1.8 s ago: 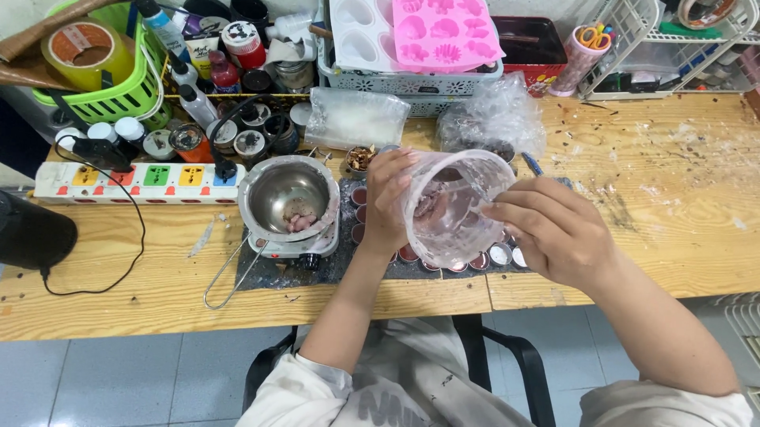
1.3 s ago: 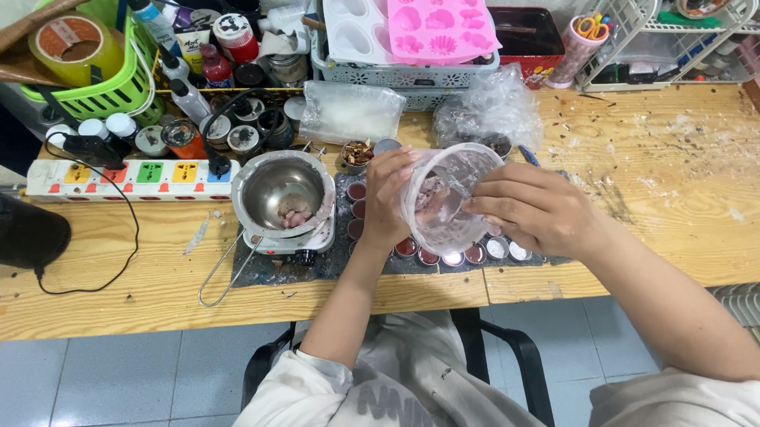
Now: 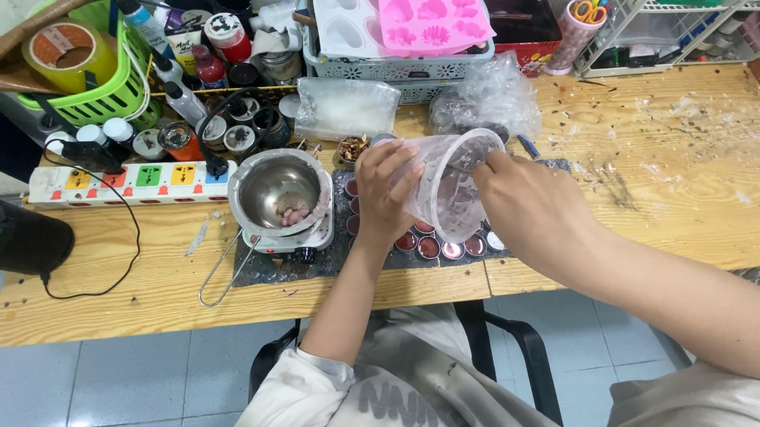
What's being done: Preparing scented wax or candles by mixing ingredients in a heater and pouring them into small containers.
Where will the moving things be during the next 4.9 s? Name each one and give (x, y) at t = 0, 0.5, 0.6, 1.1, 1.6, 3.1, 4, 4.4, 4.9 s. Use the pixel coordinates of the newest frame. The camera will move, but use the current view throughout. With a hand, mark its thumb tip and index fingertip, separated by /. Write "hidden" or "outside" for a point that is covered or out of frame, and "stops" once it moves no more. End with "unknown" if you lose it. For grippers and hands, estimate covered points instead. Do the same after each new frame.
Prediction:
translucent plastic measuring cup with pink wax residue: (439, 181) (426, 191) (425, 192) (432, 190) (433, 191) (436, 180) (423, 172) (354, 166) (283, 150)
left hand: (436, 185)/(421, 166) (424, 187)/(394, 184) (425, 188)/(395, 184) (438, 189)/(410, 180) (438, 191)/(417, 174) (430, 179)/(408, 164) (434, 185)/(413, 144) (371, 187)/(349, 115) (282, 187)/(280, 96)
right hand: (499, 199)/(495, 188) (485, 199)/(486, 180) (487, 202)/(485, 176) (486, 198)/(486, 185) (475, 201)/(472, 189) (468, 194)/(475, 182) (464, 189)/(463, 183) (371, 162)/(384, 172) (309, 148)/(301, 162)

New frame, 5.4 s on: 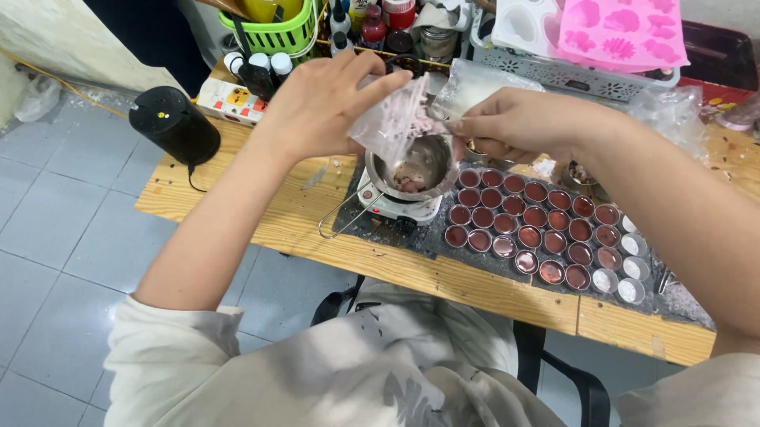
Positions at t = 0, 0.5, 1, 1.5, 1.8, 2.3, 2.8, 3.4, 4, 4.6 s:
translucent plastic measuring cup with pink wax residue: (389, 116) (376, 94) (361, 89) (394, 90) (429, 68) (537, 82) (585, 132) (566, 210) (557, 219) (563, 224)
metal spoon: (432, 121) (436, 129) (452, 131) (428, 90) (440, 74) (551, 9) (630, 109) (605, 210) hidden hidden
left hand: (366, 143)/(409, 73) (370, 83)/(420, 69) (348, 78)/(399, 56) (387, 137)/(404, 36) (415, 134)/(402, 12) (542, 159)/(464, 57) (526, 178)/(587, 155) (502, 170)/(543, 148) (507, 182)/(538, 157) (538, 168)/(566, 171)
right hand: (448, 130)/(459, 164) (477, 149)/(484, 149) (485, 146)/(491, 147) (462, 103)/(468, 97) (479, 82)/(476, 83) (614, 19)/(622, 23) (698, 153)/(676, 165) (646, 272)/(643, 204) (648, 258)/(650, 233) (637, 251)/(647, 245)

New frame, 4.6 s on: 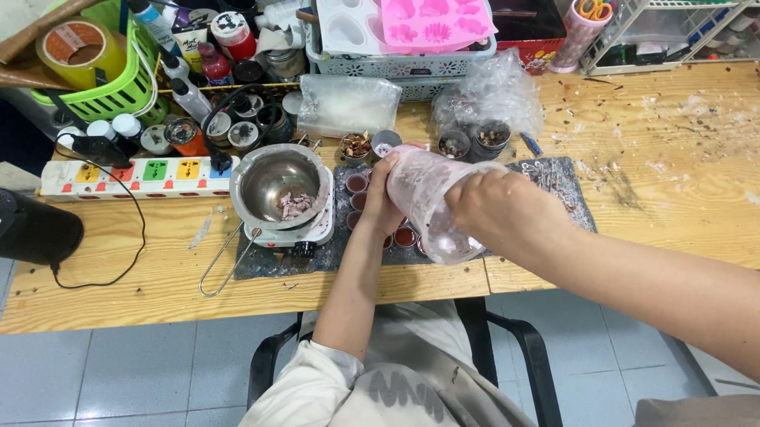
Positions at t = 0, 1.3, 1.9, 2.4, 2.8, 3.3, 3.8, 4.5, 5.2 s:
left hand: (392, 154)/(423, 149) (388, 161)/(416, 147) (369, 166)/(396, 144) (376, 172)/(401, 153) (378, 166)/(405, 153) (387, 154)/(419, 152) (389, 149)/(422, 150) (386, 159)/(411, 154) (385, 150)/(414, 147)
right hand: (483, 199)/(487, 191) (484, 212)/(486, 211) (484, 201)/(467, 162) (474, 216)/(473, 211) (471, 221)/(472, 216) (464, 216)/(463, 204) (461, 218)/(461, 211) (489, 219)/(489, 223) (477, 226)/(478, 222)

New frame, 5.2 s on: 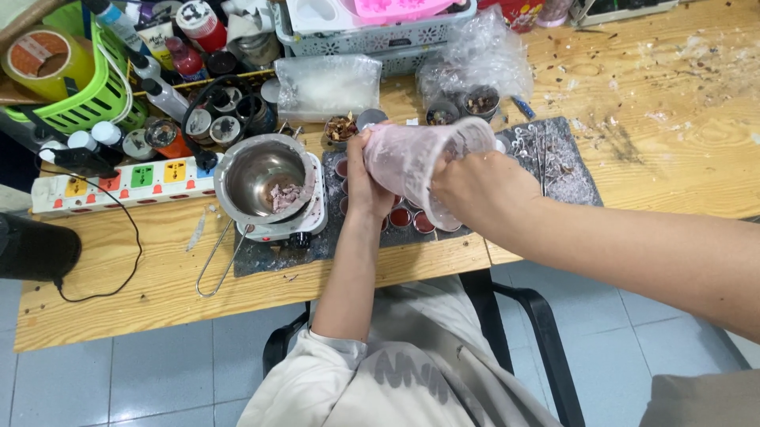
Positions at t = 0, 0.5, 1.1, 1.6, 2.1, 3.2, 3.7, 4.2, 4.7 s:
translucent plastic measuring cup with pink wax residue: (418, 164) (399, 163) (239, 125) (218, 125) (205, 123) (198, 128) (189, 135) (216, 134) (315, 88)
metal spoon: hidden hidden hidden hidden hidden hidden (220, 130) (262, 112) (310, 92)
left hand: (362, 132)/(394, 125) (333, 124)/(375, 107) (114, 96)/(142, 72) (122, 93)/(144, 78) (106, 94)/(137, 74) (117, 96)/(113, 69) (75, 102)/(126, 93) (121, 119)/(191, 117) (212, 110)/(268, 107)
right hand: (463, 201)/(465, 197) (443, 176)/(445, 171) (284, 132)/(271, 124) (236, 140)/(223, 122) (245, 136)/(243, 131) (299, 145)/(296, 138) (273, 134)/(255, 110) (254, 123)/(230, 97) (377, 82)/(381, 79)

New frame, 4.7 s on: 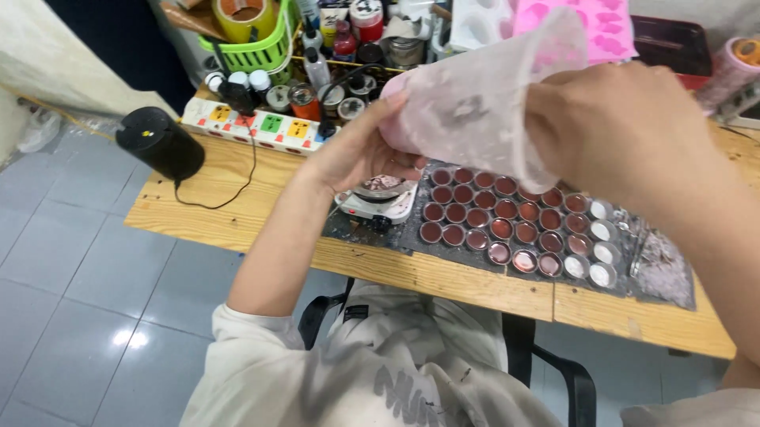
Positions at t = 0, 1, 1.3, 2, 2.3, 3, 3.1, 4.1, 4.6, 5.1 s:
translucent plastic measuring cup with pink wax residue: (481, 107) (572, 178) (561, 181) (557, 186) (548, 184) (546, 192) (544, 189) (548, 185) (544, 182) (389, 110)
metal spoon: (481, 109) hidden hidden hidden (566, 169) hidden hidden (564, 178) (558, 176) (402, 115)
left hand: (398, 97)/(423, 109) (514, 149)/(542, 151) (501, 148)/(530, 146) (503, 153)/(529, 151) (489, 156)/(529, 154) (493, 168)/(519, 156) (492, 168)/(518, 155) (494, 158)/(523, 141) (479, 146)/(514, 126) (334, 80)/(340, 59)
right hand: (551, 120)/(553, 119) (613, 187)/(593, 170) (604, 197)/(591, 177) (583, 207)/(585, 211) (605, 196)/(592, 174) (574, 207)/(578, 193) (554, 212)/(566, 205) (608, 210)/(608, 208) (605, 211)/(595, 167) (453, 132)/(434, 118)

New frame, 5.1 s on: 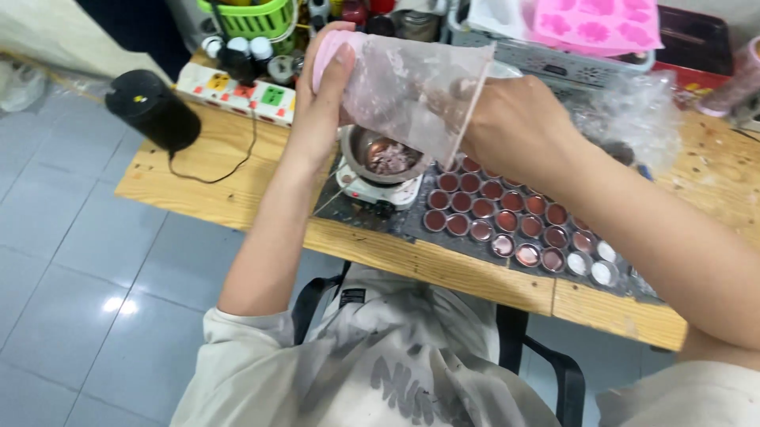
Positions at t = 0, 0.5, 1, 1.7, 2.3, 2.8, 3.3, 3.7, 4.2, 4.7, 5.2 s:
translucent plastic measuring cup with pink wax residue: (401, 91) (353, 93) (342, 89) (342, 100) (326, 73) (392, 60) (542, 156) (541, 174) (541, 190) (533, 205) (528, 208)
metal spoon: (416, 97) (390, 100) (389, 94) (399, 98) (407, 101) (450, 39) (575, 144) (571, 156) hidden hidden hidden
left hand: (342, 54)/(349, 30) (309, 65)/(297, 34) (266, 38)/(304, 35) (287, 53)/(311, 33) (264, 34)/(280, 7) (293, 7)/(346, 10) (471, 120)/(494, 115) (469, 143)/(502, 133) (487, 148)/(518, 142) (480, 165)/(523, 146) (485, 163)/(522, 153)
right hand: (471, 120)/(451, 103) (434, 127)/(422, 111) (429, 107)/(434, 103) (397, 145)/(386, 124) (443, 125)/(437, 107) (491, 53)/(485, 44) (631, 157)/(626, 129) (608, 207)/(604, 152) (600, 209)/(601, 210) (590, 232)/(590, 226) (570, 230)/(571, 222)

